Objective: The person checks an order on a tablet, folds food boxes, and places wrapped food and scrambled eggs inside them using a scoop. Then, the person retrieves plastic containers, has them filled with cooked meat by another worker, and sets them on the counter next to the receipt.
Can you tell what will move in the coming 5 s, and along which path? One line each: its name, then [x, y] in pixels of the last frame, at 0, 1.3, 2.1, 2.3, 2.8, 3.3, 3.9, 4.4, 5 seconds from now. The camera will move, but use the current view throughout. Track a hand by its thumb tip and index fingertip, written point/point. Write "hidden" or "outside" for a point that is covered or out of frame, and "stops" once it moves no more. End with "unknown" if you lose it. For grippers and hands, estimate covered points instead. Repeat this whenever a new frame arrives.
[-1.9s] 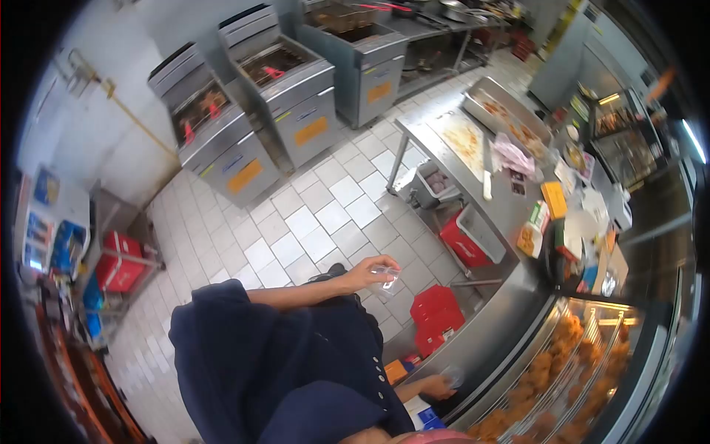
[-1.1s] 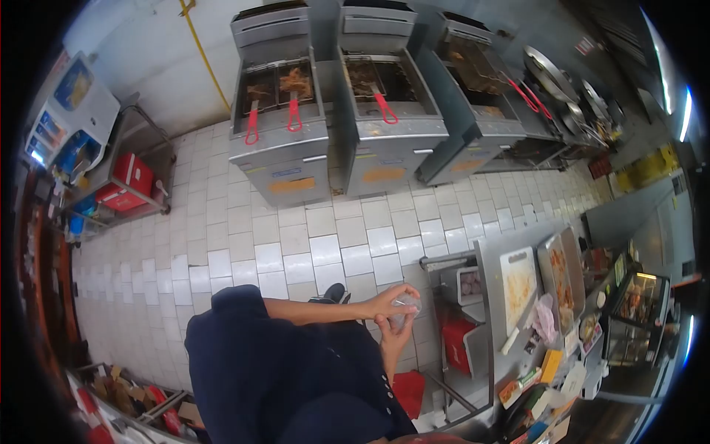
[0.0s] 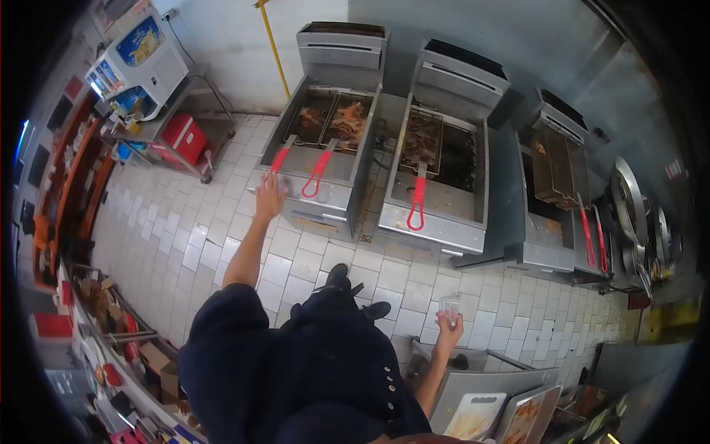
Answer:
small clear plastic container: [449, 309] [403, 282] [414, 299] [438, 306] [478, 353] [542, 337] [601, 355] [601, 368] [584, 414]
small clear plastic container: [449, 309] [403, 282] [414, 299] [438, 306] [476, 358] [542, 364] [597, 359] [581, 399] [559, 437]
left hand: [285, 186]/[272, 169] [409, 237]/[422, 213] [413, 261]/[430, 237] [431, 298]/[451, 281] [473, 358]/[487, 352] [549, 335]/[547, 333] [609, 349]/[601, 354] [603, 368]/[602, 368] [584, 413]/[584, 414]
right hand: [443, 312]/[448, 313] [393, 284]/[400, 290] [405, 298]/[412, 303] [426, 306]/[431, 312] [463, 357]/[465, 360] [539, 362]/[538, 365] [597, 354]/[595, 361] [583, 392]/[582, 397] [561, 432]/[559, 435]

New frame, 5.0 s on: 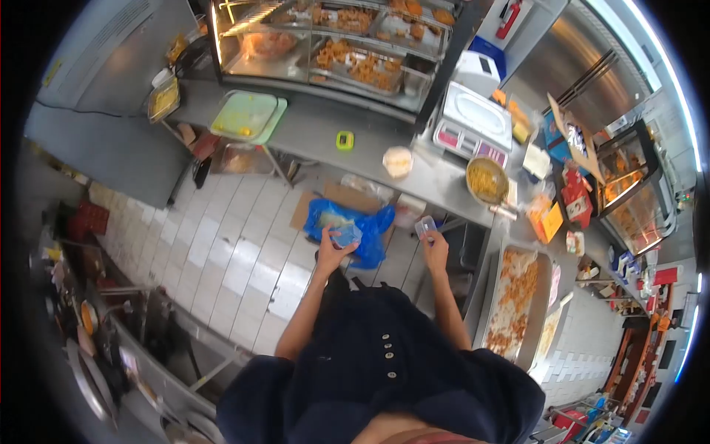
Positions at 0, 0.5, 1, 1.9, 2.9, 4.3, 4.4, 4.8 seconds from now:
small clear plastic container: [345, 235] [366, 148] hidden hidden hidden hidden hidden hidden
small clear plastic container: [426, 229] [430, 163] [437, 149] hidden hidden hidden hidden hidden
steel pan of cooked meat: [413, 84] [413, 84] [413, 84] [401, 108] [407, 112] [402, 107] [400, 108] [365, 123]
black serving spoon: hidden hidden hidden [412, 79] hidden [425, 100] [424, 99] [402, 101]
left hand: [355, 245]/[334, 225] [369, 165]/[363, 137] [403, 65]/[408, 70] [380, 98]/[384, 107] [386, 106]/[389, 114] [377, 96]/[380, 103] [374, 94]/[377, 101] [339, 108]/[343, 114]
right hand: [422, 238]/[426, 235] [430, 178]/[432, 172] [432, 153]/[435, 146] [414, 88]/[415, 83] [422, 92]/[423, 94] [444, 115]/[440, 117] [442, 111]/[440, 115] [422, 110]/[416, 116]

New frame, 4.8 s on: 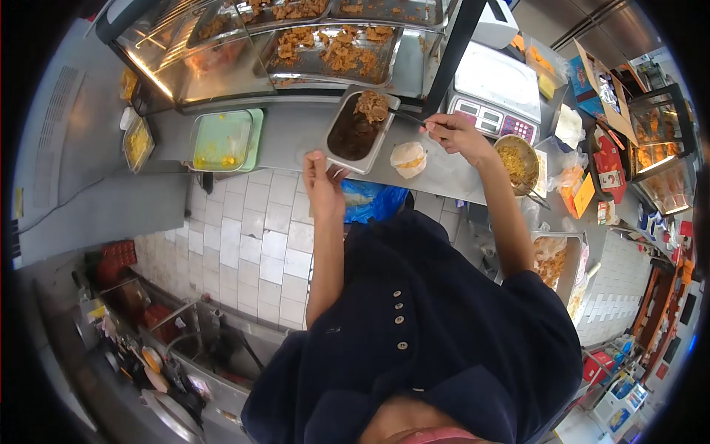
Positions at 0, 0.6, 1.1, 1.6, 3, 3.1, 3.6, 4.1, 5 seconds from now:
steel pan of cooked meat: [358, 130] [387, 161] [415, 157] [415, 153] [416, 162] [416, 163] [404, 158] [358, 155] [323, 157]
black serving spoon: [399, 114] [432, 155] [474, 167] [462, 166] [415, 173] [410, 173] [404, 173] [383, 159] [386, 146]
left hand: [317, 152]/[324, 156] [346, 173]/[352, 181] [372, 165]/[376, 171] [372, 160]/[376, 167] [383, 170]/[382, 181] [382, 172]/[381, 182] [374, 171]/[374, 181] [326, 176]/[334, 182] [298, 180]/[307, 185]
right hand: [429, 126]/[422, 131] [457, 170]/[452, 176] [489, 184]/[483, 188] [478, 183]/[476, 179] [435, 172]/[430, 172] [431, 171]/[425, 172] [420, 173]/[415, 174] [407, 163]/[403, 169] [404, 157]/[400, 151]

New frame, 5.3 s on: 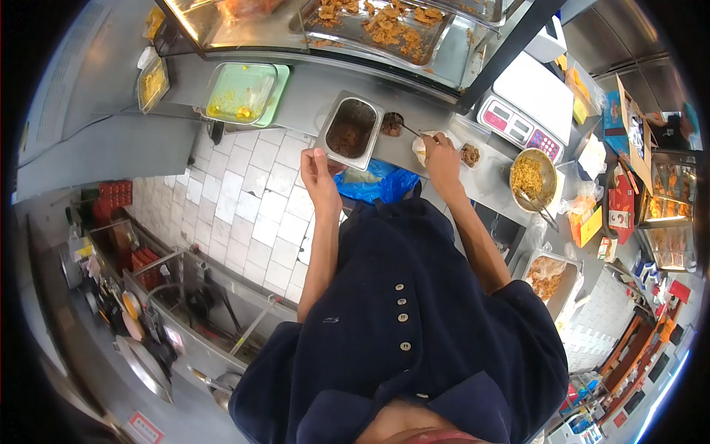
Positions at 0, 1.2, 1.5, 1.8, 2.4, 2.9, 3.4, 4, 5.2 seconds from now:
steel pan of cooked meat: [351, 129] [380, 145] [379, 138] [373, 137] [364, 129] [349, 127] [349, 130] [361, 135] [387, 137]
black serving spoon: [412, 130] [386, 154] [391, 150] [402, 138] [408, 119] [422, 121] [414, 128] [399, 127] [410, 143]
left hand: [318, 149]/[326, 155] [348, 157]/[351, 163] [345, 154]/[349, 161] [338, 151]/[344, 160] [326, 143]/[334, 150] [314, 144]/[322, 148] [312, 148]/[320, 153] [322, 150]/[330, 156] [348, 149]/[354, 157]
right hand: [428, 149]/[422, 139] [399, 154]/[394, 155] [419, 156]/[413, 156] [428, 147]/[424, 145] [437, 131]/[429, 130] [444, 135]/[439, 133] [433, 141]/[430, 136] [426, 135]/[419, 130] [436, 153]/[432, 149]

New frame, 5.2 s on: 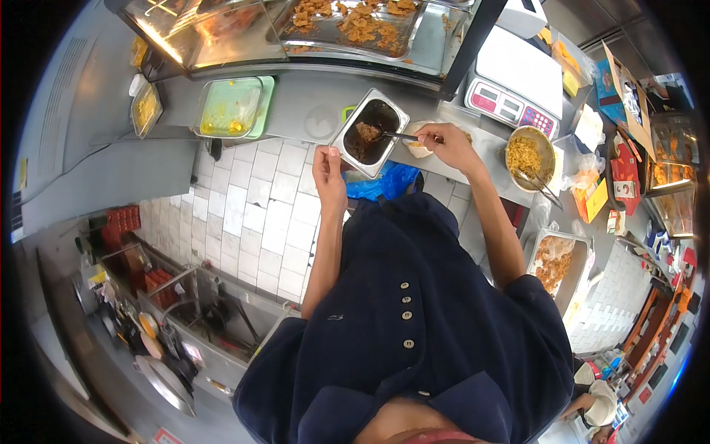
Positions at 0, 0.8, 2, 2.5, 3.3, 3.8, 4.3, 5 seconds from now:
small clear plastic container: [381, 123] [381, 123] [381, 123] [381, 123] [381, 123] [381, 120] [389, 140] [464, 343]
small clear plastic container: [462, 139] [462, 139] [462, 139] [462, 139] [464, 139] [460, 140] [466, 203] [451, 367]
steel pan of cooked meat: [371, 132] [397, 113] [382, 121] [408, 73] [443, 19] [443, 19] [443, 19] hidden
black serving spoon: [395, 135] [488, 143] [464, 134] [449, 46] hidden hidden hidden hidden
left hand: [332, 149]/[339, 156] [354, 126]/[360, 133] [333, 138]/[340, 144] [359, 96]/[366, 100] [395, 52]/[392, 44] [377, 135]/[383, 103] [389, 155]/[391, 124] [453, 352]/[483, 344]
right hand: [422, 142]/[418, 139] [504, 160]/[500, 157] [488, 156]/[483, 153] [488, 108]/[484, 93] [470, 148]/[474, 138] [458, 150]/[474, 127] [456, 211]/[482, 198] [449, 369]/[463, 377]

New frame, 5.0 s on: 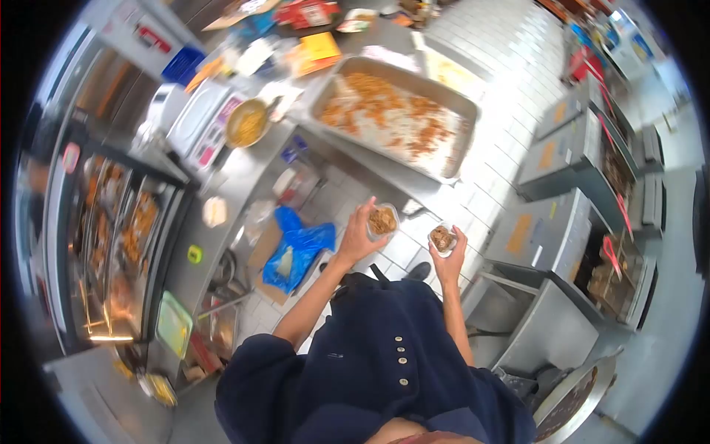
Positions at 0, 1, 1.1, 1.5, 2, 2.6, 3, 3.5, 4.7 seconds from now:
small clear plastic container: [382, 220] [543, 92] [542, 78] [530, 38] outside outside outside stops
small clear plastic container: [443, 239] [563, 125] [564, 113] [551, 62] [521, 17] outside outside outside outside
left hand: [386, 237]/[373, 198] [550, 96]/[544, 78] [548, 82]/[543, 65] [539, 40]/[531, 28] outside outside outside outside outside
right hand: [432, 244]/[454, 226] [558, 125]/[568, 116] [560, 112]/[569, 105] [550, 62]/[554, 55] [521, 15]/[522, 11] outside outside outside outside

